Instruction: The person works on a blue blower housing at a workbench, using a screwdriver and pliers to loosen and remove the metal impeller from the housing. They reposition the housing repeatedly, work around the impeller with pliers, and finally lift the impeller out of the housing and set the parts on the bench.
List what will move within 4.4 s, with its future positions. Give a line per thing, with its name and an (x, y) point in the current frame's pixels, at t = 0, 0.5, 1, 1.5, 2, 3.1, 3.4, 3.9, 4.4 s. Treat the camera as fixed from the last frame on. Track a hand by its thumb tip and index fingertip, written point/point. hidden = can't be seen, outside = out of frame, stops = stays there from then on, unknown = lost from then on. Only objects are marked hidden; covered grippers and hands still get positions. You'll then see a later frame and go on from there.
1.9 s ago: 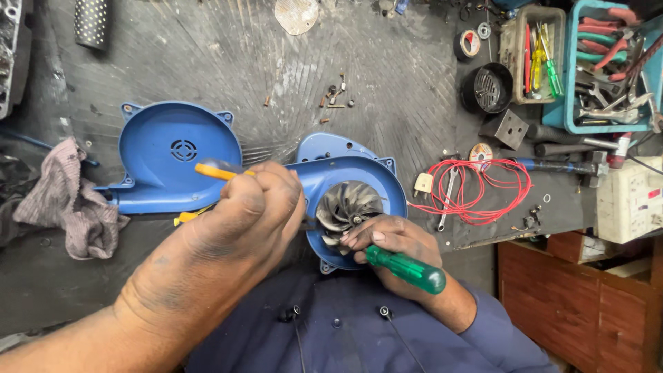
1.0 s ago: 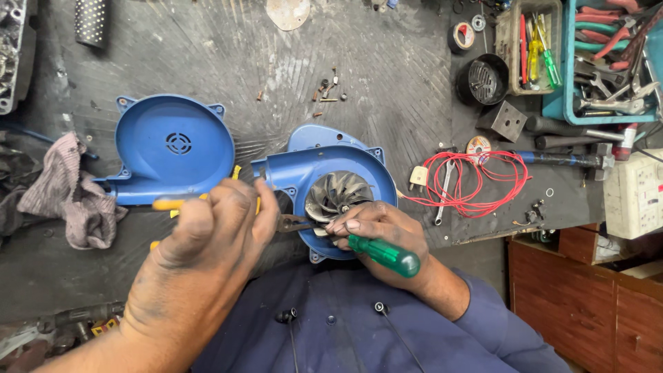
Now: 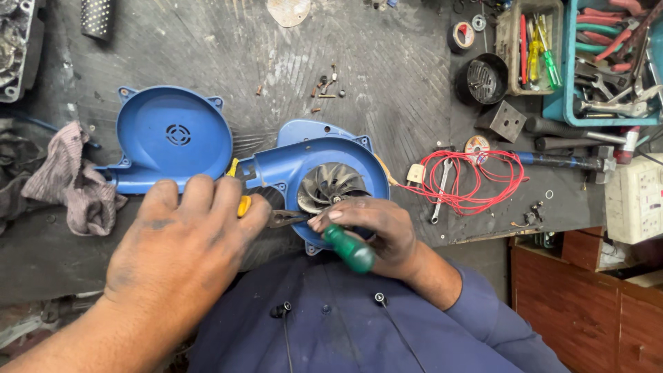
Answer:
green-handled screwdriver: (342, 242) (361, 262) (359, 241) (334, 236) (340, 241) (367, 271) (354, 251) (370, 268) (387, 249)
yellow-handled long-nose pliers: (252, 212) (257, 213) (254, 215) (258, 215) (257, 217) (260, 226) (254, 231) (269, 236) (277, 243)
blue blower housing with metal impeller: (326, 184) (313, 186) (313, 186) (313, 186) (313, 186) (323, 194) (321, 196) (340, 196) (340, 196)
left hand: (231, 235)/(239, 208) (237, 240)/(243, 212) (237, 240)/(245, 213) (244, 239)/(247, 215) (244, 242)/(248, 217) (246, 243)/(257, 214) (240, 242)/(247, 226) (255, 252)/(262, 230) (262, 259)/(270, 230)
right hand: (330, 236)/(333, 217) (387, 264)/(358, 258) (388, 249)/(361, 248) (382, 250)/(358, 247) (391, 275)/(363, 256) (405, 259)/(357, 275) (380, 258)/(356, 235) (402, 278)/(352, 268) (425, 258)/(384, 242)

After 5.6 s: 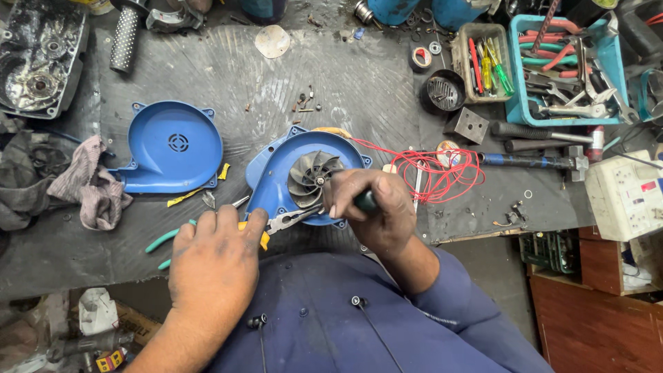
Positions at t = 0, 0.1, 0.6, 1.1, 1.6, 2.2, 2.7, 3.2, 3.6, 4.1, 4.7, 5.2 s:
left hand: (246, 238)/(251, 221) (243, 241)/(253, 213) (251, 241)/(259, 216) (249, 241)/(257, 218) (250, 243)/(257, 220) (251, 245)/(260, 215) (253, 244)/(258, 224) (253, 246)/(262, 220) stops
right hand: (387, 181)/(342, 213) (385, 192)/(347, 183) (373, 199)/(341, 201) (374, 202)/(356, 188) (383, 190)/(349, 186) (377, 194)/(356, 196) (395, 190)/(353, 203) (393, 175)/(357, 210) (392, 176)/(356, 208) (405, 177)/(352, 201) (399, 176)/(355, 205) (418, 185)/(361, 190)

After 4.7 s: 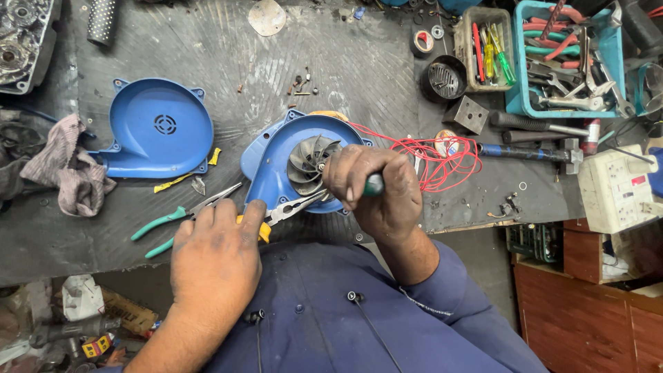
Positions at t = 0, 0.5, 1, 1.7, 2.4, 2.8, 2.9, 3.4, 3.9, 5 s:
green-handled screwdriver: (369, 185) (371, 189) (376, 191) (420, 189) (373, 165) (370, 190) (370, 190) (369, 201) (406, 231) (370, 196)
yellow-handled long-nose pliers: (258, 222) (259, 221) (260, 219) (259, 227) (202, 111) (207, 144) (233, 168) (274, 231) (221, 227) (270, 247)
blue blower housing with metal impeller: (301, 163) (301, 163) (301, 163) (301, 163) (306, 169) (308, 163) (308, 163) (311, 184) (304, 179) (305, 173)
red power cord with plug: (437, 164) (437, 164) (437, 164) (437, 164) (437, 164) (437, 164) (437, 164) (413, 111) (387, 85) (387, 85)
left hand: (243, 237)/(254, 208) (247, 236)/(256, 203) (244, 238)/(254, 203) (251, 232)/(260, 202) (191, 128)/(183, 109) (207, 167)/(193, 130) (247, 182)/(228, 153) (290, 251)/(283, 234) (233, 241)/(232, 208) (272, 262)/(271, 235)
right hand: (403, 166)/(355, 195) (424, 176)/(362, 180) (420, 178)/(372, 189) (518, 190)/(441, 190) (346, 159)/(352, 147) (342, 186)/(346, 162) (340, 187)/(347, 165) (340, 191)/(349, 175) (389, 202)/(386, 221) (388, 184)/(370, 206)

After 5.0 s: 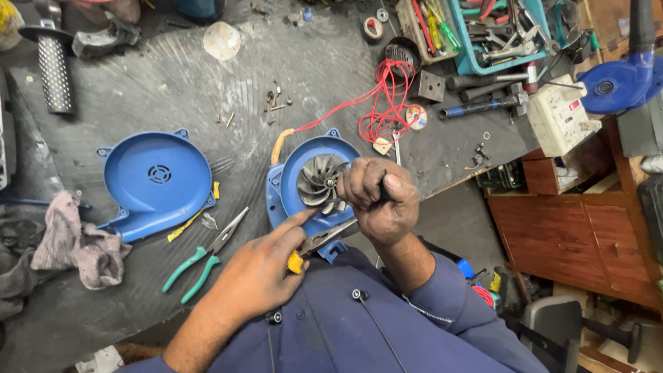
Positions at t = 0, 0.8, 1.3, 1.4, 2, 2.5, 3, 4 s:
green-handled screwdriver: (379, 192) (364, 210) (345, 210) (334, 195) (354, 216) (347, 197) (352, 223) (325, 182)
yellow-handled long-nose pliers: (298, 257) (246, 223) (262, 211) (263, 209) stops
left hand: (304, 269)/(297, 247) (268, 242)/(254, 203) (292, 217)/(267, 193) (291, 216)/(263, 179) (290, 217)/(268, 177) (293, 216)/(269, 176) (290, 213)/(269, 173) (306, 173)/(280, 120)
right hand: (394, 179)/(379, 199) (379, 209)/(364, 222) (344, 222)/(353, 238) (356, 199)/(355, 219) (348, 238)/(349, 246) (385, 164)/(372, 177) (357, 223)/(356, 230) (335, 163)/(328, 165)

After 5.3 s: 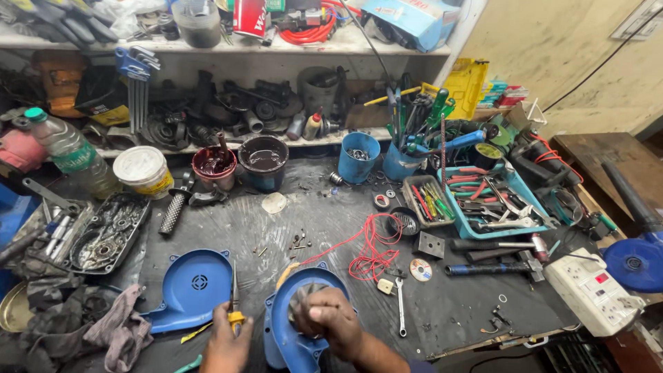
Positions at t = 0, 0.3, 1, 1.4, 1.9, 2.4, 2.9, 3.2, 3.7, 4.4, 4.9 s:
green-handled screwdriver: (319, 319) (318, 311) (304, 323) (312, 321) (310, 313) (315, 313) (306, 315) (310, 310) (315, 314) (308, 313) (318, 311)
yellow-handled long-nose pliers: (235, 314) (243, 335) (248, 291) stops
left hand: (255, 313)/(228, 295) (248, 338)/(237, 309) (323, 325)/(308, 294) (326, 324)/(314, 289) (321, 348)/(315, 289) (302, 332)/(312, 289) (310, 329)/(315, 285) (312, 330)/(316, 286) (321, 323)/(325, 287) (309, 325)/(319, 282) (290, 301)/(286, 276)
right hand: (316, 313)/(319, 329) (322, 314)/(308, 313) (306, 333)/(314, 319) (311, 347)/(308, 317) (311, 331)/(307, 323) (319, 327)/(314, 325) (312, 332)/(309, 322) (312, 330)/(307, 315) (310, 331)/(311, 325) (313, 329)/(308, 322) (318, 325)/(305, 318)

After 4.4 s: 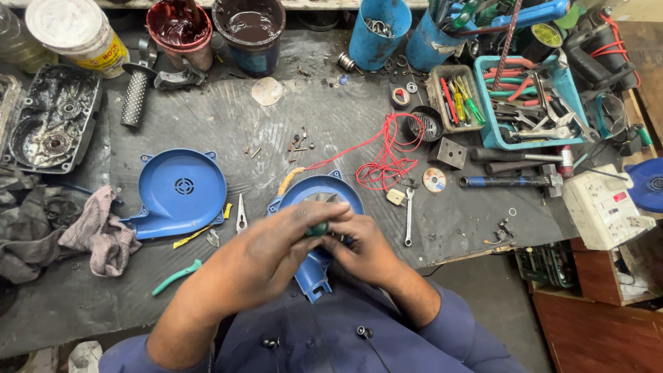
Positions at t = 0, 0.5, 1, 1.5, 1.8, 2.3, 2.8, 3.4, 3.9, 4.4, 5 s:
green-handled screwdriver: (318, 229) (326, 222) (336, 239) (347, 226) (396, 198) (380, 191) (381, 193) (369, 196) (372, 200) (333, 220) (323, 219)
left hand: (325, 251)/(340, 203) (295, 214)/(289, 183) (305, 247)/(299, 239) (307, 246)/(298, 240) (304, 245)/(296, 240) (300, 251)/(314, 241) (298, 247)/(305, 243) (296, 246)/(302, 241) (296, 250)/(302, 241) (311, 245)/(310, 229) (310, 239)/(306, 230)
right hand: (320, 240)/(314, 233) (325, 236)/(311, 230) (315, 246)/(318, 233) (327, 239)/(313, 218) (368, 212)/(383, 173) (363, 218)/(371, 181) (364, 218)/(369, 183) (361, 218)/(363, 191) (358, 220)/(356, 193) (329, 234)/(326, 221) (317, 234)/(316, 222)

